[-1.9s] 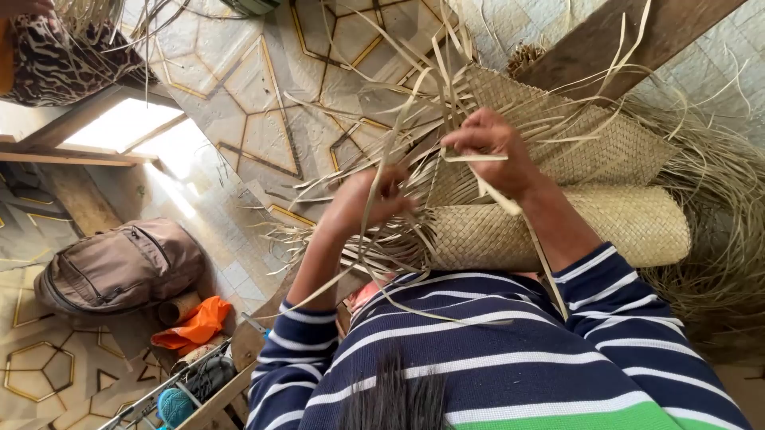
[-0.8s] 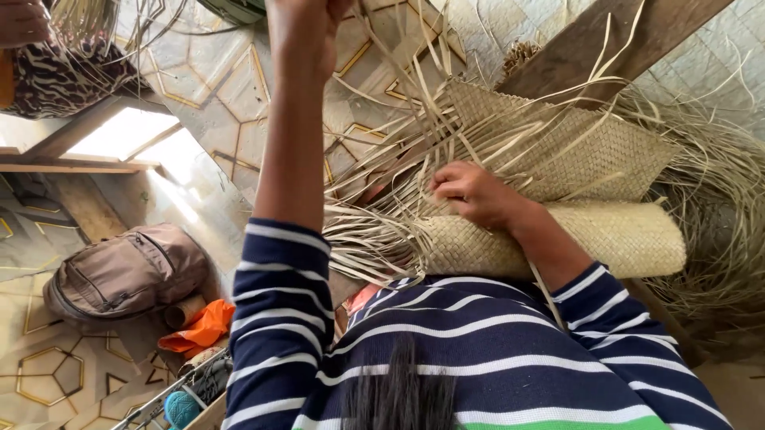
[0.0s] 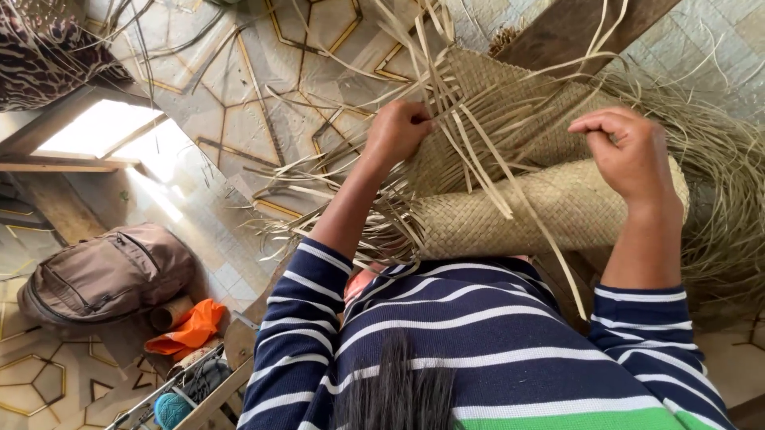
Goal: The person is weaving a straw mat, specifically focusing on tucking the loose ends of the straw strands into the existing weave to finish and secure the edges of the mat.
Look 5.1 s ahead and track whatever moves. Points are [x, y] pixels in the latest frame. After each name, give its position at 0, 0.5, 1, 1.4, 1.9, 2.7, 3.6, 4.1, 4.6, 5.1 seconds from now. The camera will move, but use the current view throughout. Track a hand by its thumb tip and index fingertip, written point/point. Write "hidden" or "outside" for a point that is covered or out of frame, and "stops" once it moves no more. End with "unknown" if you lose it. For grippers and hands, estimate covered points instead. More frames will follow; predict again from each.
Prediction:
woven straw mat: [526, 161] [491, 149] [499, 117] [434, 118] [500, 19] [481, 118] [524, 145] [451, 117] [428, 128] [410, 128]
left hand: [436, 125]/[430, 126] [374, 117]/[370, 121] [380, 63]/[377, 58] [340, 44]/[335, 27] [359, 54]/[336, 73] [284, 146]/[298, 154] [435, 169]/[443, 141] [308, 113]/[323, 65] [403, 205]/[418, 181] [216, 289]/[214, 303]
right hand: [590, 129]/[571, 131] [552, 175]/[554, 161] [484, 273]/[462, 229] [451, 265]/[404, 247] [435, 77]/[409, 12] [628, 125]/[620, 110] [562, 207]/[573, 178] [517, 198]/[535, 205] [466, 137]/[456, 137] [423, 103]/[413, 118]

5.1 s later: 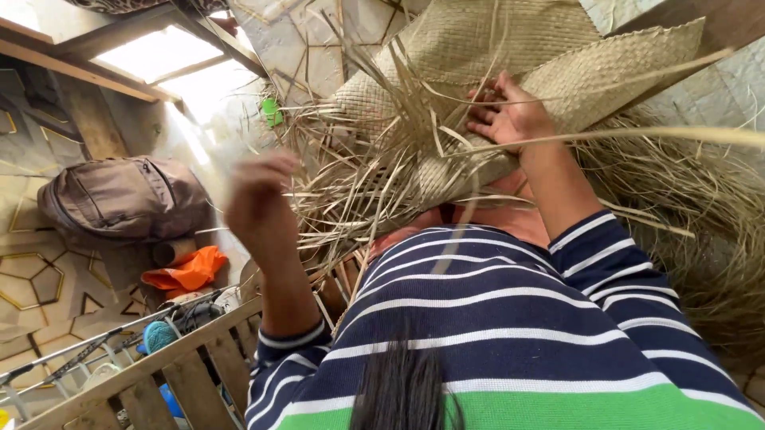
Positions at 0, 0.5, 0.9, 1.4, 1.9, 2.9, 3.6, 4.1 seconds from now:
woven straw mat: [484, 96] [483, 94] [460, 109] [469, 96] [486, 106] [491, 111] [496, 108] [499, 112]
left hand: [298, 173]/[299, 181] [427, 206]/[438, 185] [393, 236]/[404, 217] [447, 205]/[471, 176] [463, 213]/[480, 173] [382, 182]/[400, 173] [430, 184]/[421, 173] [421, 155]/[421, 154]
right hand: [504, 73]/[490, 87] [506, 104]/[509, 88] [515, 125]/[514, 105] [648, 138]/[665, 105] [615, 114]/[629, 114] [508, 207]/[499, 182] [471, 176]/[459, 172] [456, 154]/[445, 142]

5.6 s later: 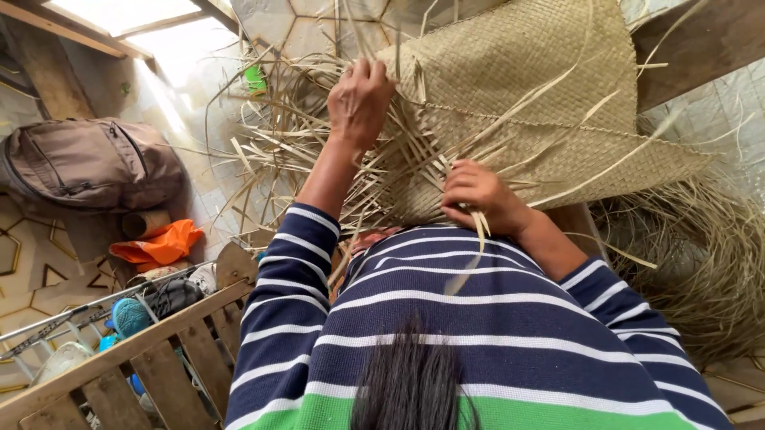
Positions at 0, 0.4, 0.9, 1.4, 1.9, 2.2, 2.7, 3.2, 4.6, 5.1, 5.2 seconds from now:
left hand: [388, 77]/[376, 74] [428, 96]/[423, 95] [438, 89]/[432, 76] [414, 173]/[411, 170] [408, 183]/[412, 179] [413, 200]/[415, 187] [427, 186]/[430, 177] [431, 200]/[436, 191] [425, 186]/[431, 188] [427, 183]/[431, 182] [431, 181]/[426, 184]
right hand: [439, 209]/[443, 206] [445, 208]/[445, 206] [446, 206]/[446, 204] [458, 191]/[453, 196] [450, 214]/[450, 210] [471, 234]/[465, 230] [555, 270]/[537, 271] [481, 130]/[479, 149] [420, 170]/[424, 169] [404, 145]/[404, 147] [425, 129]/[419, 146]

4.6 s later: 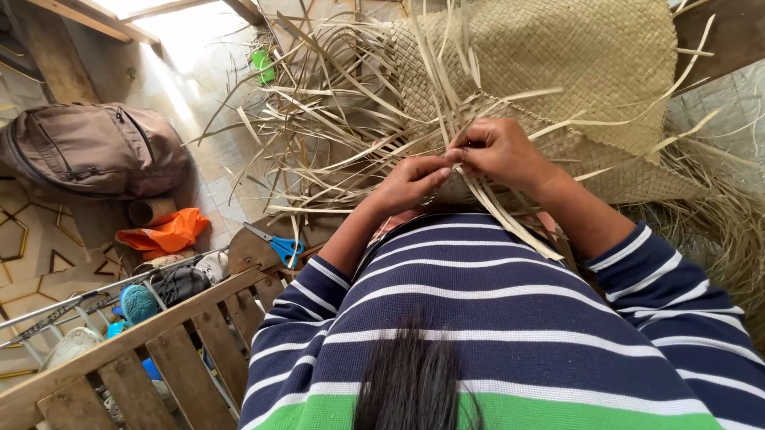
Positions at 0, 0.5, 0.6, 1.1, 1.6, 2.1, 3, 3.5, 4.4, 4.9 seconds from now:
woven straw mat: [538, 105] [538, 96] [536, 91] [554, 86] [568, 100] [579, 104] [576, 100] [566, 100] stops
left hand: [450, 174]/[455, 176] [452, 171]/[455, 171] [455, 169]/[450, 172] [482, 149]/[474, 149] [503, 137]/[498, 137] [510, 148]/[501, 150] [501, 153]/[508, 149] [489, 155]/[492, 157] stops
right hand: [447, 157]/[451, 157] [432, 131]/[432, 134] [455, 114]/[448, 132] [477, 154]/[488, 169] [513, 176]/[510, 176] [644, 278]/[635, 289] [520, 150]/[524, 150] [504, 140]/[508, 141] [569, 107]/[575, 105] [501, 139]/[500, 136]

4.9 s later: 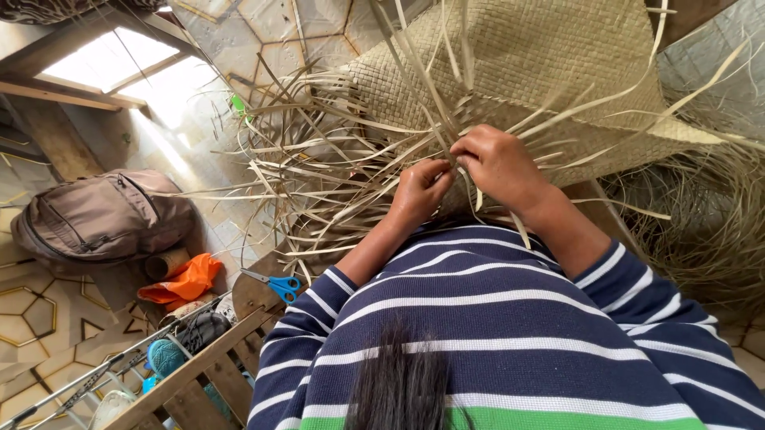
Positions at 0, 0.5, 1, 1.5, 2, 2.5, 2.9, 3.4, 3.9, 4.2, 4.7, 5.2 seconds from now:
woven straw mat: [514, 102] [512, 96] [517, 106] [516, 103] [515, 103] [512, 97] [503, 91] [494, 97] [496, 101] [494, 97] [448, 106] [414, 85]
left hand: [454, 174]/[454, 173] [453, 171]/[454, 170] [458, 164]/[458, 157] [455, 169]/[458, 163] [457, 172]/[454, 169] [459, 168]/[457, 164] [455, 169]/[454, 164] [444, 167]/[444, 168] [436, 169]/[438, 162] [432, 171]/[429, 170] [384, 189]/[380, 194] [390, 191]/[388, 192]
right hand: [457, 157]/[455, 154] [459, 182]/[465, 177] [493, 164]/[493, 166] [468, 180]/[470, 172] [522, 113]/[505, 117] [463, 154]/[465, 150] [448, 161]/[455, 155] [454, 201]/[465, 197] [559, 177]/[561, 166] [620, 168]/[694, 139] [616, 143]/[615, 102] [541, 89]/[630, 20]

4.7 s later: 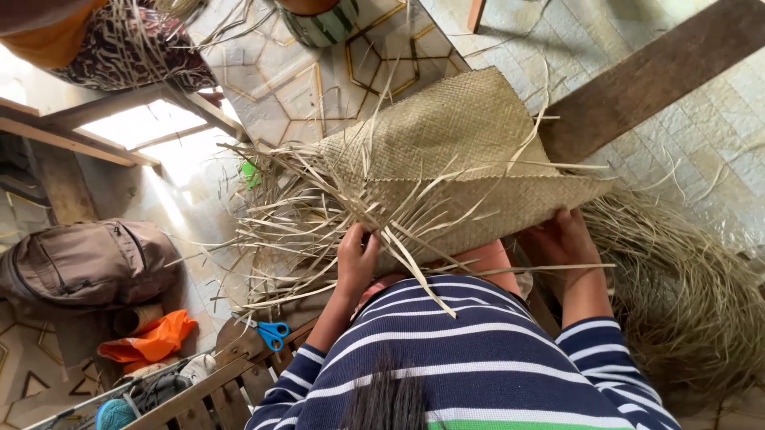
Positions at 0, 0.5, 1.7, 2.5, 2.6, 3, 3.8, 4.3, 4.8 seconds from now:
woven straw mat: [436, 173] [411, 153] [447, 146] [444, 144] [445, 144] [437, 144] [444, 142] stops
left hand: [381, 235]/[378, 239] [387, 235]/[385, 237] [427, 219]/[423, 216] [423, 208]/[421, 210] [422, 212]/[421, 209] [419, 209]/[419, 201] [418, 201]/[417, 199] [428, 214]/[427, 208] [422, 204]/[418, 212]
right hand: [567, 209]/[565, 181] [507, 164]/[562, 119] [424, 205]/[423, 208] [418, 205]/[415, 202] [415, 208]/[415, 206] [431, 229]/[435, 228] [444, 205]/[449, 192] [431, 204]/[437, 208] [488, 147]/[509, 128]

